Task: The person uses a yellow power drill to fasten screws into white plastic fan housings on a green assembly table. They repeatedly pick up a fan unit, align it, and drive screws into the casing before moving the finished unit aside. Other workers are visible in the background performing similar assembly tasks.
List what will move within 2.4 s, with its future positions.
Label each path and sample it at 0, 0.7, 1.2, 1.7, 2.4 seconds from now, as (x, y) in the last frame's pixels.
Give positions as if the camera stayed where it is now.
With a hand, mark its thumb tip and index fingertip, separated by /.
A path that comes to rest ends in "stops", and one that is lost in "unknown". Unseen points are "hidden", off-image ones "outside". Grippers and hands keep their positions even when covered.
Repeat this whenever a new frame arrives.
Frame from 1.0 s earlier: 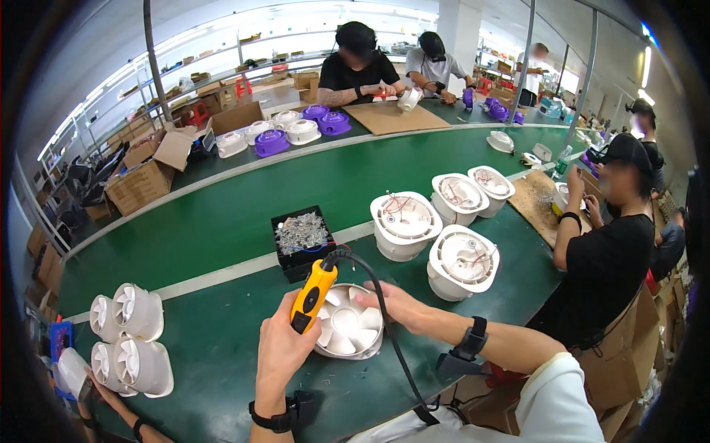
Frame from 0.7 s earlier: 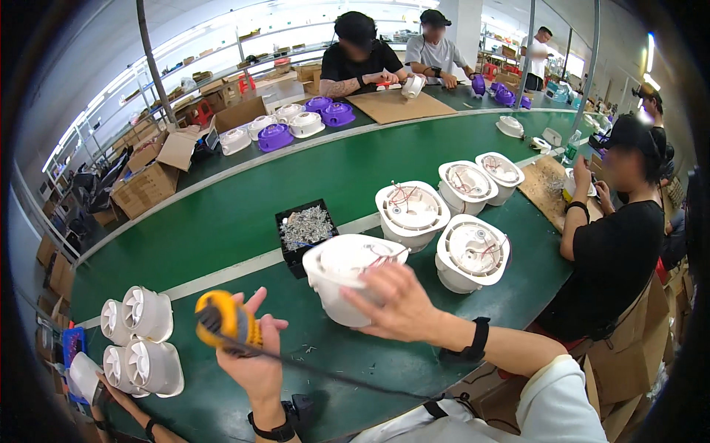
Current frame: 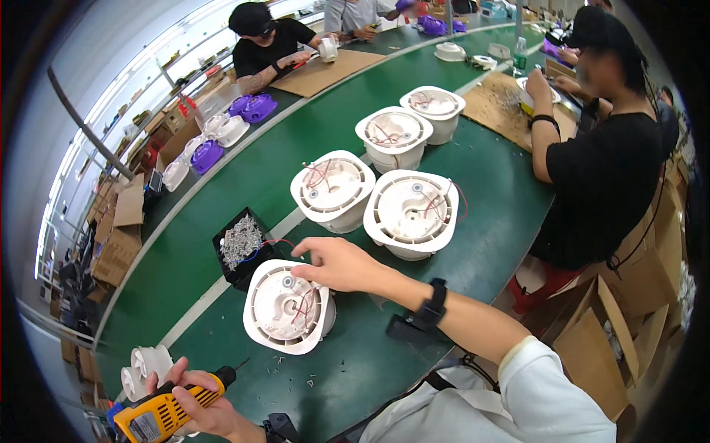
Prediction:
yellow power drill: (169, 410) (197, 435) (206, 432) (225, 422) (219, 417)
left hand: (174, 387)/(150, 369) (194, 436)/(171, 406) (214, 427)/(196, 401) (257, 410)/(228, 385) (229, 415)/(212, 392)
right hand: (301, 271)/(302, 252) (308, 264)/(313, 260) (319, 286)/(314, 271) (325, 285)/(314, 268) (328, 279)/(312, 268)

